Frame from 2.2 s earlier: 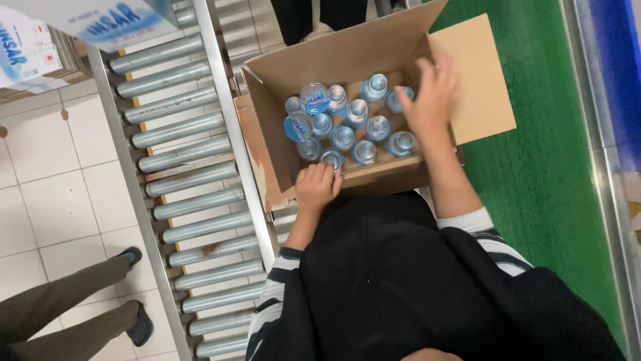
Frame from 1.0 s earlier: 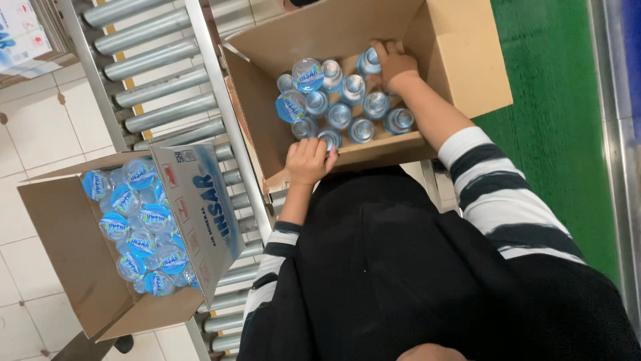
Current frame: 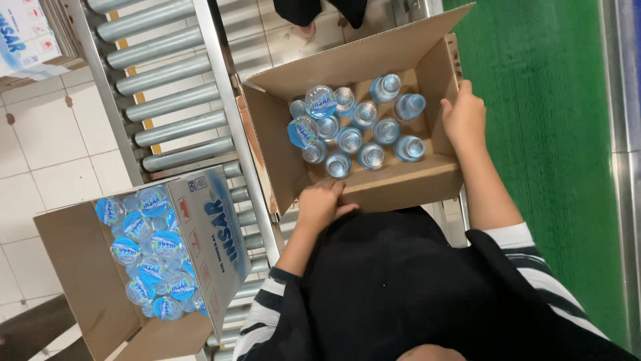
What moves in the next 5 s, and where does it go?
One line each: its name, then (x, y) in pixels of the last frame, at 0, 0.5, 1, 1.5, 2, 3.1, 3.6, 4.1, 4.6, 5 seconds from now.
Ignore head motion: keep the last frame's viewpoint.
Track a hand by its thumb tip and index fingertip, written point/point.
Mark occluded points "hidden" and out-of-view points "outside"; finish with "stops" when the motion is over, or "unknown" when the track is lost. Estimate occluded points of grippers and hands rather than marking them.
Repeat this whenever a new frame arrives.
open cardboard box: (356, 122) (353, 118) (349, 117) (349, 117) (348, 114) (353, 125) (355, 127) (340, 127) stops
sealed water cup: hidden hidden hidden hidden hidden outside outside outside (525, 16) outside
sealed water cup: hidden hidden hidden hidden hidden (569, 3) (569, 3) (569, 3) (566, 51) (634, 52)
left hand: (353, 213)/(342, 189) (341, 195)/(338, 196) (342, 195)/(336, 193) (342, 188)/(336, 192) (339, 184)/(334, 190) (348, 206)/(337, 194) (383, 178)/(378, 161) (534, 15)/(489, 18) (491, 38)/(462, 30) (497, 3)/(538, 2)
right hand: (447, 108)/(460, 94) (447, 107)/(460, 94) (443, 108)/(457, 92) (403, 153)/(410, 143) (394, 146)/(391, 124) (442, 133)/(463, 107) (436, 136)/(462, 113) (478, 131)/(483, 110) (508, 63)/(543, 60) (577, 56)/(590, 70)

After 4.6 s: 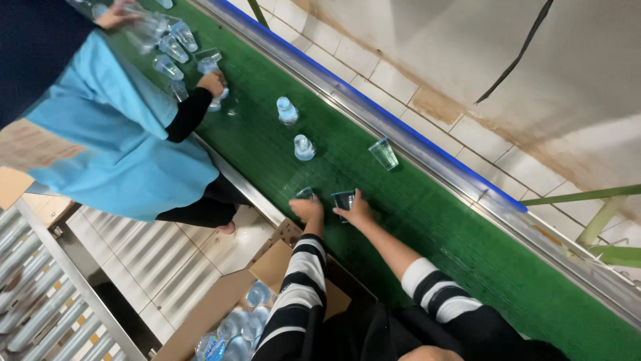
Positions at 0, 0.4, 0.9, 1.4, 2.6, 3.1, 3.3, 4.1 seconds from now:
sealed water cup: (306, 197) (315, 156) (223, 317) outside hidden hidden hidden hidden
sealed water cup: (344, 203) (380, 181) (346, 203) outside hidden hidden hidden hidden
sealed water cup: (384, 153) (401, 167) (357, 172) outside hidden hidden hidden hidden
sealed water cup: (303, 147) (308, 172) (260, 227) outside hidden hidden hidden hidden
sealed water cup: (286, 110) (286, 110) (286, 110) (286, 110) (406, 222) (367, 193) (325, 172) (388, 259)
sealed water cup: hidden hidden hidden hidden (278, 194) (302, 199) (294, 201) (292, 292)
sealed water cup: hidden hidden hidden hidden (324, 175) (324, 175) (308, 201) (238, 294)
sealed water cup: hidden hidden hidden hidden (317, 145) (317, 145) (317, 145) (368, 252)
left hand: (315, 198)/(293, 206) (298, 183)/(327, 160) (299, 280)/(273, 245) outside (314, 196)/(291, 197) (317, 196)/(298, 207) (311, 194)/(300, 207) (307, 296)/(300, 270)
right hand: (331, 214)/(356, 190) (367, 184)/(388, 179) (356, 186)/(353, 178) outside/(231, 352) (406, 232)/(399, 215) (357, 192)/(360, 191) (315, 159)/(322, 160) (399, 247)/(382, 236)

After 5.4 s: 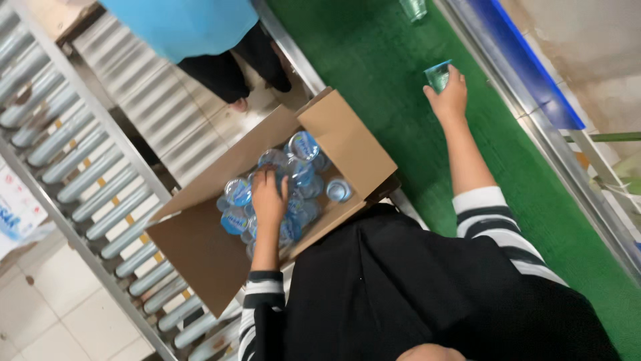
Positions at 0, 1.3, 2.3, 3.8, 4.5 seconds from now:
sealed water cup: (439, 77) (328, 203) hidden hidden hidden
sealed water cup: (413, 8) (313, 182) hidden hidden hidden
left hand: (288, 181)/(276, 173) (248, 177)/(248, 176) (329, 179)/(285, 147) (281, 211)/(242, 198) (300, 234)/(255, 194)
right hand: (419, 88)/(450, 56) (318, 203)/(321, 194) (328, 191)/(325, 171) (290, 164)/(313, 128) (262, 199)/(253, 156)

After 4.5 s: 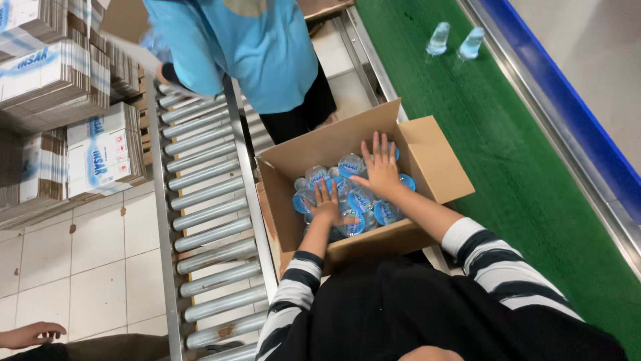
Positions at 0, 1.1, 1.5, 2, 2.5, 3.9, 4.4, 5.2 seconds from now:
sealed water cup: (471, 43) (471, 43) (471, 43) (471, 43) (567, 150) (555, 247) (509, 220) (371, 174)
sealed water cup: (438, 38) (438, 38) (438, 38) (438, 38) (438, 38) (564, 215) (516, 190) (381, 150)
sealed water cup: hidden (413, 25) (413, 25) (413, 25) (413, 25) (502, 147) (371, 173) (341, 166)
sealed water cup: hidden (432, 21) (432, 21) (432, 21) (432, 21) (544, 104) (396, 133) hidden
left hand: (362, 230)/(335, 184) (354, 195)/(323, 170) (362, 204)/(335, 174) (365, 199)/(360, 176) (484, 141)/(494, 119) (513, 136)/(523, 130) (373, 156)/(387, 144) (351, 182)/(333, 159)
right hand: (346, 182)/(358, 139) (366, 172)/(376, 141) (393, 177)/(411, 146) (504, 175)/(525, 161) (534, 169)/(557, 127) (544, 231)/(562, 221) (514, 202)/(535, 185) (373, 190)/(375, 153)

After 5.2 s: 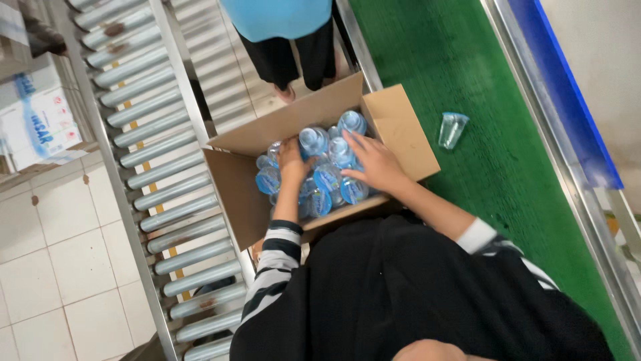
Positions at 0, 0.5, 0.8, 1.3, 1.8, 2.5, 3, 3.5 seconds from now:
sealed water cup: (452, 130) (462, 161) (445, 136) (431, 146) (436, 173) (455, 84) (447, 140) (400, 162)
sealed water cup: hidden outside outside outside outside outside (465, 96) (353, 151)
sealed water cup: hidden outside outside outside outside (423, 82) (416, 89) (273, 217)
sealed water cup: hidden outside outside outside outside (427, 56) (418, 56) (259, 184)
left hand: (321, 163)/(300, 138) (317, 160)/(304, 140) (316, 162)/(301, 141) (320, 170)/(304, 142) (405, 94)/(402, 66) (419, 97)/(432, 40) (410, 98)/(416, 52) (271, 208)/(262, 177)
right hand: (341, 178)/(342, 138) (444, 167)/(475, 174) (443, 146)/(462, 134) (425, 144)/(442, 138) (428, 172)/(446, 164) (451, 96)/(457, 66) (448, 125)/(465, 111) (407, 149)/(423, 123)

